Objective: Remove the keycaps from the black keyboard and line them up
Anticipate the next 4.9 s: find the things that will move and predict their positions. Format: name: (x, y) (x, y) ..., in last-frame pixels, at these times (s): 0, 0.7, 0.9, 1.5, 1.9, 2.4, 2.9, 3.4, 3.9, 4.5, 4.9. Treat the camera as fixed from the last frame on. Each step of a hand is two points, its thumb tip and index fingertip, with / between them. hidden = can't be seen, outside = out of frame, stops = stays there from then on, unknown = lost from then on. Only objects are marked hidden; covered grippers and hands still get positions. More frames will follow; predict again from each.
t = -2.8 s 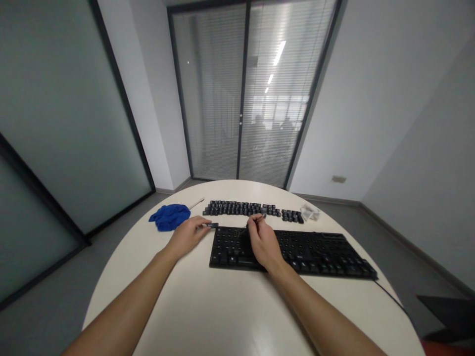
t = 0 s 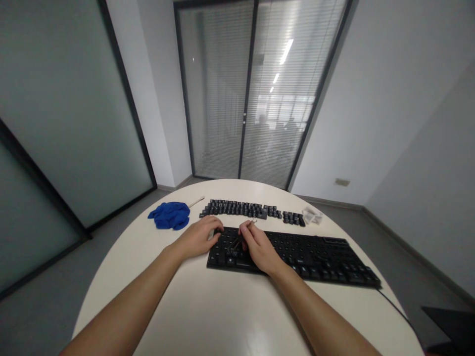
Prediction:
wire keycap puller: (242, 235) (232, 241) (235, 237) (238, 236) (241, 233) (242, 230) (237, 231) (242, 225) stops
black keycap: hidden hidden hidden (228, 249) (228, 246) (227, 235) (227, 232) stops
left hand: (218, 234)/(224, 233) (222, 241)/(228, 236) (223, 245)/(230, 242) (227, 255)/(231, 251) (229, 251)/(230, 245) (228, 241)/(229, 235) (231, 236)/(232, 227) (229, 235)/(228, 225) (231, 237)/(229, 225) (230, 235)/(231, 227) (231, 236)/(233, 227)
right hand: (242, 226)/(240, 236) (226, 245)/(226, 249) (235, 234)/(233, 242) (239, 229)/(236, 237) (244, 224)/(240, 231) (248, 222)/(242, 226) (241, 225)/(236, 227) (249, 219)/(242, 220) stops

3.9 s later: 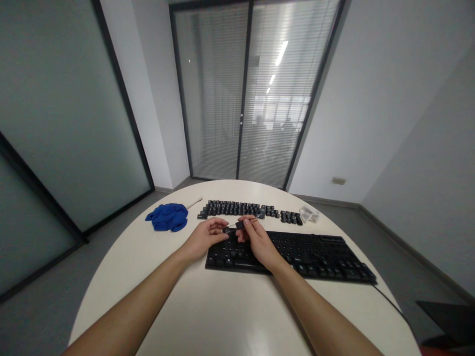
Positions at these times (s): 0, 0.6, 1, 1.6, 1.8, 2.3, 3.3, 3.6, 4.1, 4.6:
wire keycap puller: (240, 224) (240, 225) (239, 225) (240, 225) (240, 225) (241, 224) (243, 223) (252, 218) (258, 228) (254, 247)
black keycap: (226, 229) (226, 231) (227, 231) (226, 231) (226, 230) (225, 229) (224, 227) (219, 228) (213, 222) (215, 225)
left hand: (230, 237)/(228, 226) (229, 235)/(229, 228) (230, 236)/(231, 227) (229, 234)/(232, 228) (228, 233)/(232, 227) (228, 231)/(233, 226) (227, 228)/(230, 226) (224, 228)/(228, 227) (213, 225)/(215, 221) (213, 227)/(215, 226)
right hand: (245, 219)/(240, 221) (244, 219)/(239, 221) (244, 219)/(239, 221) (244, 219)/(239, 221) (245, 219)/(239, 221) (245, 218)/(238, 220) (246, 216)/(244, 219) (258, 211)/(253, 214) (255, 231)/(254, 239) (250, 253)/(255, 259)

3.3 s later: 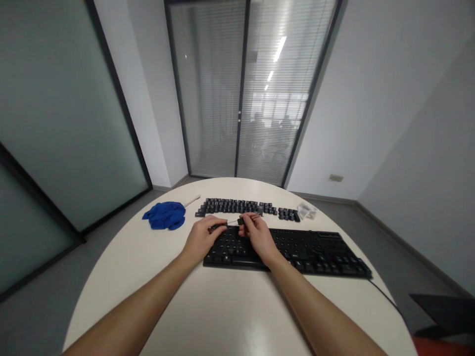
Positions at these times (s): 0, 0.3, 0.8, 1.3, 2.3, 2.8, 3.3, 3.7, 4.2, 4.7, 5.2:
wire keycap puller: (241, 221) (250, 216) (256, 226) (252, 244) (252, 237) (252, 238) (251, 237) (252, 237) (252, 237) (253, 236) (260, 225)
black keycap: (222, 224) (217, 225) (211, 220) (213, 223) (210, 223) (209, 221) (210, 220) (211, 219) (211, 219) (211, 220) (207, 220)
left hand: (225, 226)/(228, 223) (222, 226)/(226, 225) (211, 223)/(213, 219) (210, 224)/(212, 224) (209, 225)/(213, 223) (210, 222)/(215, 220) (211, 224)/(217, 217) (211, 223)/(215, 214) (210, 224)/(216, 215) (211, 222)/(215, 215) (208, 223)/(211, 218)
right hand: (244, 214)/(242, 217) (256, 208)/(251, 211) (252, 228)/(252, 236) (248, 250)/(252, 256) (243, 246)/(247, 247) (244, 250)/(246, 250) (247, 249)/(245, 251) (247, 249)/(245, 251) (248, 248)/(246, 249) (246, 245)/(246, 246) (251, 225)/(252, 233)

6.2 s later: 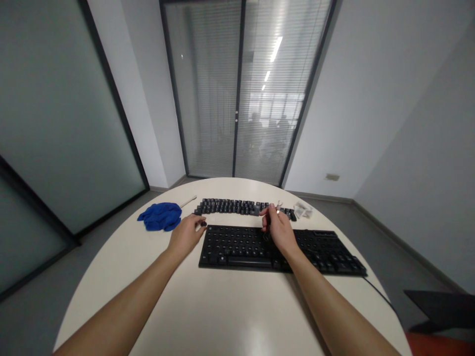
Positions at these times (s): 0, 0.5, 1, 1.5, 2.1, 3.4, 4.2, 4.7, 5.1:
wire keycap puller: (269, 219) (267, 219) (266, 219) (265, 219) (262, 223) stops
left hand: (204, 226)/(206, 221) (203, 226)/(205, 220) (203, 228)/(204, 224) (203, 229)/(205, 224) (203, 227)/(206, 222) (205, 224)/(208, 218) (202, 220)/(203, 219) stops
right hand: (272, 203)/(260, 215) (269, 205)/(259, 216) (269, 205)/(258, 216) (269, 205)/(257, 217) (268, 207)/(254, 221) stops

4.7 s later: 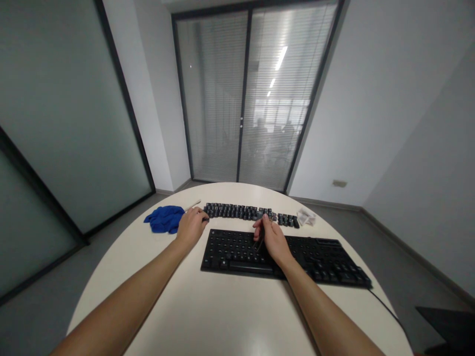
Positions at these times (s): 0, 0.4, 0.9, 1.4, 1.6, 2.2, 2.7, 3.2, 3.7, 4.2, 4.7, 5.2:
wire keycap puller: (262, 231) (262, 231) (262, 231) (260, 230) (258, 231) (246, 241) (246, 237) (240, 242) (232, 245) (233, 240) (237, 238) (239, 238)
left hand: (207, 221)/(208, 220) (205, 221)/(207, 218) (234, 250)/(234, 245) (229, 259)/(236, 257) (227, 258)/(232, 257) (219, 255)/(225, 254) (217, 248)/(225, 245) (216, 247)/(227, 243) (217, 247)/(226, 247) (223, 255)/(226, 253) (225, 257)/(228, 256) (227, 253)/(230, 246)
right hand: (266, 215)/(254, 227) (266, 214)/(254, 227) (269, 215)/(253, 229) (265, 215)/(252, 230) (258, 217)/(253, 229) (245, 230)/(245, 240) (243, 237)/(242, 236) (240, 235)/(235, 240) (228, 249)/(225, 251) (231, 241)/(229, 243) (232, 237)/(233, 239) (235, 238)/(232, 238)

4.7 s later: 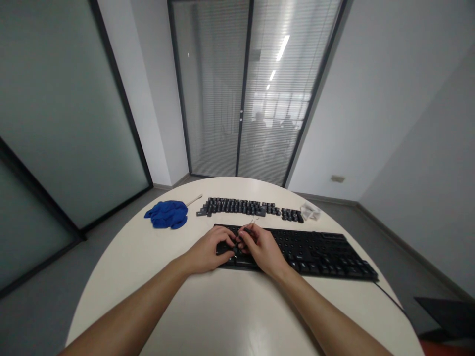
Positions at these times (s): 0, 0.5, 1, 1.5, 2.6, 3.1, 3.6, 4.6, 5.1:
black keycap: (232, 249) (233, 242) (234, 237) (235, 236) (235, 238) (228, 229) (219, 230) (217, 226) (211, 212)
left hand: (232, 253)/(235, 251) (234, 249)/(237, 241) (237, 241)/(238, 238) (236, 240)/(239, 234) (236, 241)/(239, 236) (229, 232)/(232, 227) (220, 232)/(223, 227) (218, 229)/(220, 222) (215, 215)/(217, 210)
right hand: (240, 232)/(239, 234) (243, 233)/(239, 234) (246, 227)/(244, 229) (248, 224)/(247, 224) (248, 223)/(247, 226) (248, 224)/(247, 227) (246, 225)/(246, 228) stops

